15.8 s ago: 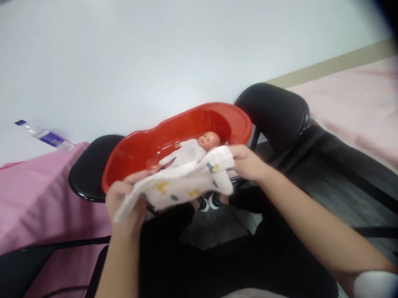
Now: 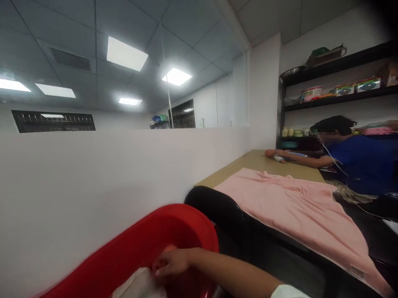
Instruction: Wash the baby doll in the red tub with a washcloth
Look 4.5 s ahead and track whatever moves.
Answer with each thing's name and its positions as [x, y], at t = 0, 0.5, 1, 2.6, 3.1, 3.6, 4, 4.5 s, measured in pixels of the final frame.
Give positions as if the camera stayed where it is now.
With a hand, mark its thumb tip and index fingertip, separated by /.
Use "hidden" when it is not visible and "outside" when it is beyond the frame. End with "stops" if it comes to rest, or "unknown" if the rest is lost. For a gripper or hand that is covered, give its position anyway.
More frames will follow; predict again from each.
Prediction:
white patterned washcloth: [141, 286] outside outside [162, 230] [169, 248] [170, 248] [168, 251] [167, 250]
right hand: [159, 281]/[156, 273] outside outside [170, 217]/[168, 221] [163, 245]/[165, 254] [165, 248]/[171, 253] [164, 255]/[168, 258] [162, 253]/[168, 258]

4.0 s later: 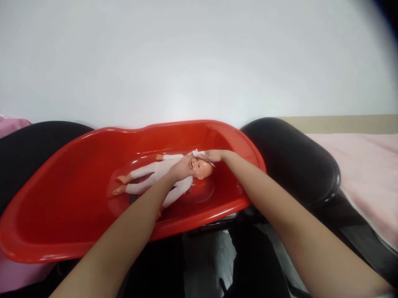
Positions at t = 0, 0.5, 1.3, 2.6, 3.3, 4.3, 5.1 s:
white patterned washcloth: [201, 156] [201, 154] [197, 154] [198, 154] [202, 153] [202, 163] [209, 170]
right hand: [196, 155]/[200, 160] [195, 153]/[200, 160] [194, 155]/[199, 161] [194, 154]/[202, 161] [197, 151]/[206, 159] [202, 174]/[198, 157] [202, 171]/[209, 170]

